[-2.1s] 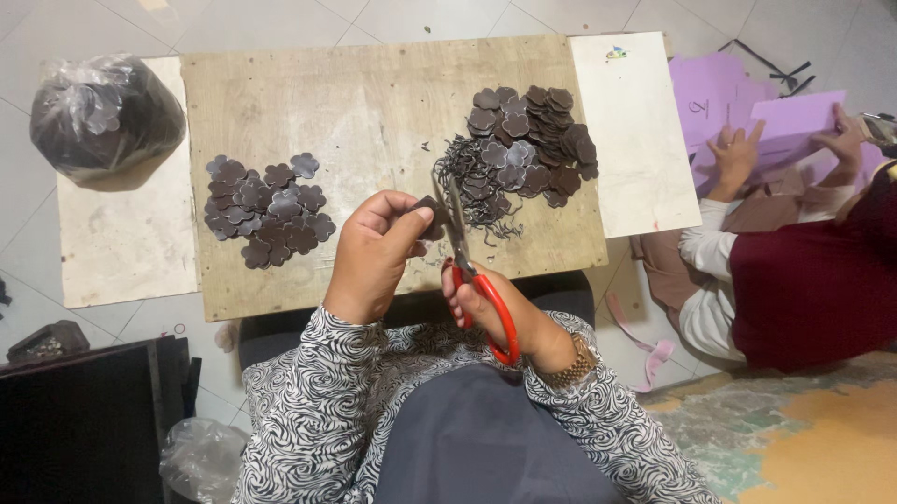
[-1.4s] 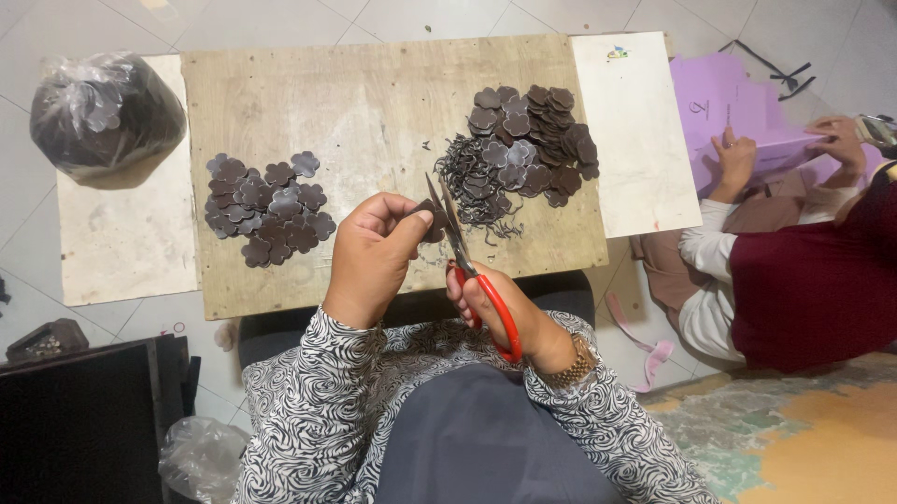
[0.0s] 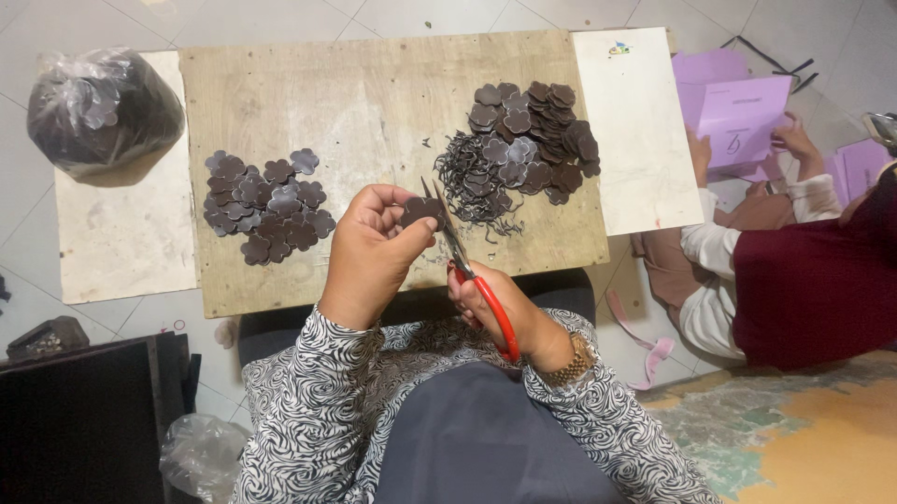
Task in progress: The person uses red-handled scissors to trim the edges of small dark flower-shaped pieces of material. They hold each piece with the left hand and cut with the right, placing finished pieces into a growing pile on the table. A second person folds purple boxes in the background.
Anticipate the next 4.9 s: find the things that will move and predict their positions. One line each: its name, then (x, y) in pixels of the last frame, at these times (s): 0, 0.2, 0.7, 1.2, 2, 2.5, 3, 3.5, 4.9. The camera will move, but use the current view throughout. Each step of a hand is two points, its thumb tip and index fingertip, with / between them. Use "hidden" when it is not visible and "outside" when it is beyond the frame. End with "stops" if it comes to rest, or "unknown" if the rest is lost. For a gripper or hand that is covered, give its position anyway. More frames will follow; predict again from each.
dark brown flower-shaped piece: (423, 214) (422, 214) (419, 210) (420, 217) (432, 225) (441, 229) (444, 230) (447, 226) (427, 216)
left hand: (429, 221)/(416, 202) (428, 220)/(414, 200) (423, 218)/(405, 194) (424, 227)/(401, 202) (435, 231)/(427, 224) (441, 228)/(441, 225) (443, 227)/(443, 226) (449, 228)/(442, 230) (425, 214)/(425, 216)
right hand: (465, 284)/(459, 301) (465, 284)/(461, 301) (459, 283)/(457, 299) (459, 291)/(457, 302) (471, 289)/(450, 300) (482, 291)/(448, 302) (478, 280)/(448, 293) (466, 276)/(458, 295) (461, 275)/(460, 297)

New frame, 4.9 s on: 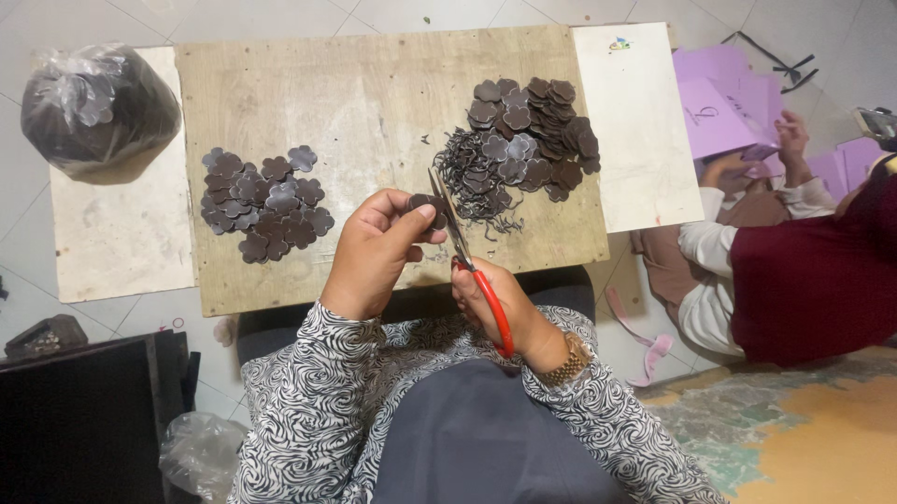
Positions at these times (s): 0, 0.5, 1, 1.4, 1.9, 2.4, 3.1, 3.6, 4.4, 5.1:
right hand: (461, 272)/(460, 295) (465, 271)/(449, 292) (462, 271)/(458, 295) (467, 265)/(463, 296) (453, 289)/(447, 298) (460, 281)/(451, 294) (460, 279)/(454, 294) (459, 277)/(459, 293) (455, 282)/(454, 295) (462, 287)/(451, 297)

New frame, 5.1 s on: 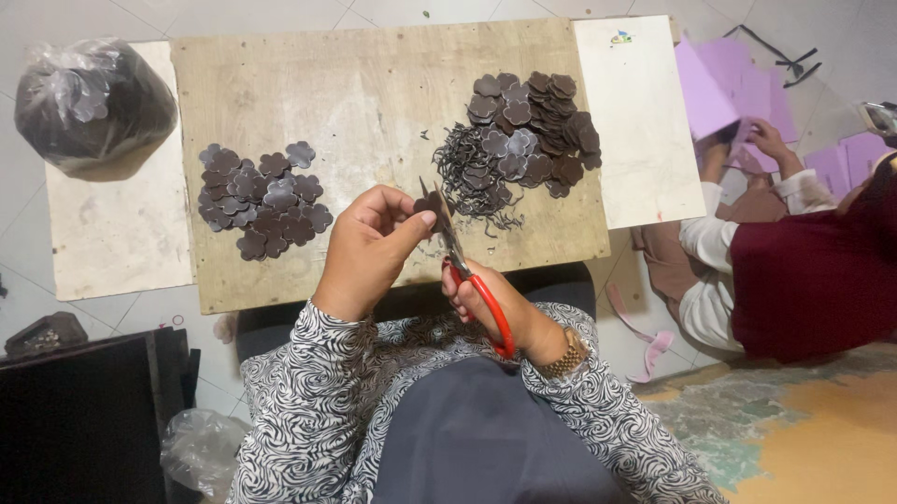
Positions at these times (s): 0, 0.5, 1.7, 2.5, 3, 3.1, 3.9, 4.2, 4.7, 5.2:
dark brown flower-shaped piece: (432, 211) (438, 215) (443, 222) (442, 221) (450, 217) (450, 216) (431, 214) (433, 215) (436, 215) (416, 210)
left hand: (427, 218)/(420, 213) (434, 221)/(428, 215) (438, 221)/(442, 218) (440, 220)/(442, 217) (450, 217)/(447, 217) (448, 215)/(445, 214) (431, 215)/(429, 217) (432, 215)/(428, 218) (435, 213)/(430, 216) (416, 211)/(416, 206)
right hand: (462, 286)/(450, 295) (472, 286)/(452, 295) (481, 288)/(450, 298) (470, 275)/(462, 294) (464, 269)/(457, 286) (466, 268)/(459, 289) (467, 278)/(452, 290) (467, 279)/(454, 290) (460, 271)/(453, 293) (460, 280)/(449, 294)

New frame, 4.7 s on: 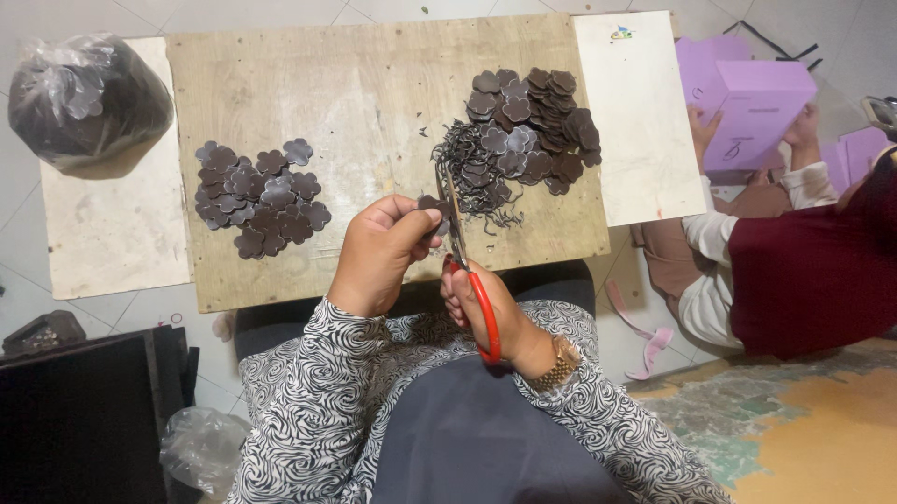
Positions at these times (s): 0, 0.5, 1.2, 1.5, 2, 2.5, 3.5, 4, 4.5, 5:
dark brown flower-shaped piece: (433, 216) (413, 210) (417, 221) (415, 223) (419, 211) (428, 212) (423, 211) (427, 203) (424, 213) (422, 212)
left hand: (432, 213)/(427, 216) (413, 211)/(413, 206) (419, 222)/(419, 220) (418, 223)/(418, 223) (419, 217)/(422, 209) (431, 215)/(433, 222) (426, 215)/(431, 217) (427, 211)/(431, 219) (425, 221)/(421, 236) (423, 217)/(422, 232)

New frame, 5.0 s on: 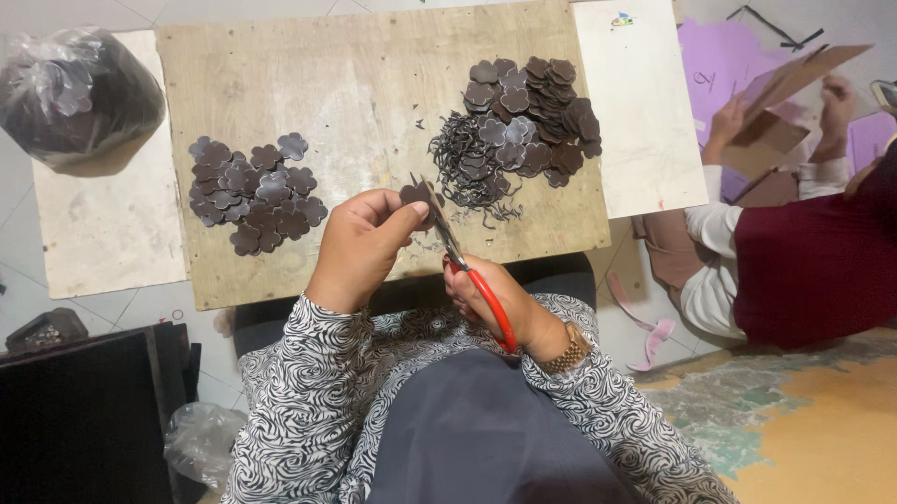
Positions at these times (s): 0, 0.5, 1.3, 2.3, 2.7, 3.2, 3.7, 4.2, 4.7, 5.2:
red-handled scissors: (458, 260) (458, 260) (451, 264) (454, 260) (463, 256) (460, 248) (512, 227) (592, 198) (611, 182) (611, 182)
dark brown flower-shaped piece: (419, 203) (421, 206) (420, 215) (425, 218) (437, 215) (422, 209) (287, 182) hidden hidden hidden
left hand: (420, 208)/(419, 223) (423, 212)/(420, 228) (418, 214)/(422, 213) (428, 219)/(429, 225) (443, 218)/(434, 226) (419, 214)/(423, 211) (299, 184)/(251, 167) (406, 234)/(326, 188) (509, 213)/(455, 142) (486, 172)/(470, 144)
right hand: (457, 275)/(452, 290) (458, 277)/(454, 290) (456, 285)/(443, 298) (460, 276)/(445, 293) (462, 270)/(451, 287) (463, 260)/(456, 287) (510, 236)/(497, 257) (570, 200)/(562, 215) (580, 174)/(572, 189) (573, 175)/(571, 190)

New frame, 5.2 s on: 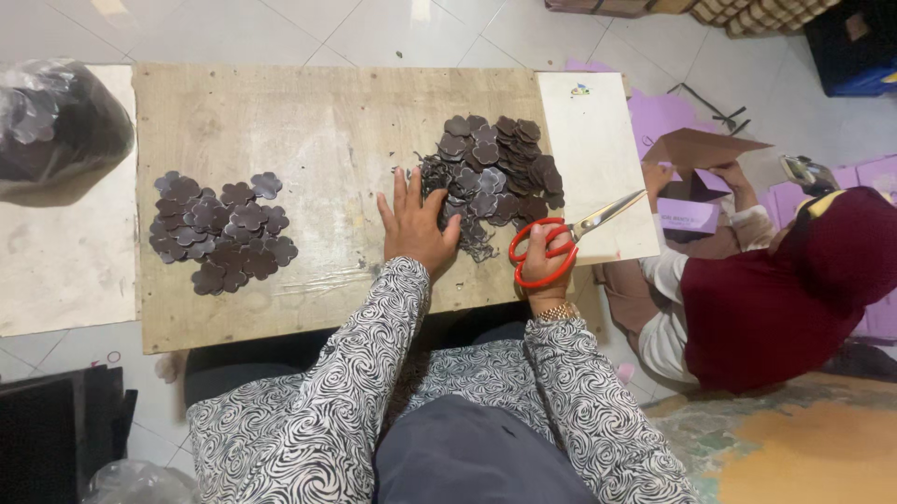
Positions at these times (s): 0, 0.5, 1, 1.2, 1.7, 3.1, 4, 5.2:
red-handled scissors: (572, 234) (566, 233) (566, 232) (564, 232) (562, 234) (566, 238) (547, 241) (457, 276)
dark brown flower-shaped piece: (447, 212) (447, 212) (447, 212) (447, 212) (447, 212) (451, 227) (468, 225) (408, 212)
left hand: (456, 220)/(441, 192) (453, 223)/(438, 198) (452, 222)/(442, 198) (451, 222)/(441, 197) (449, 239)/(445, 220) (455, 242)/(443, 213) (450, 236)/(454, 197) (400, 216)/(387, 187)
right hand: (537, 226)/(535, 239) (532, 225)/(531, 235) (533, 224)/(531, 234) (531, 224)/(531, 234) (529, 226)/(530, 232) (532, 228)/(534, 238) (474, 237)/(501, 234) (420, 302)/(429, 270)

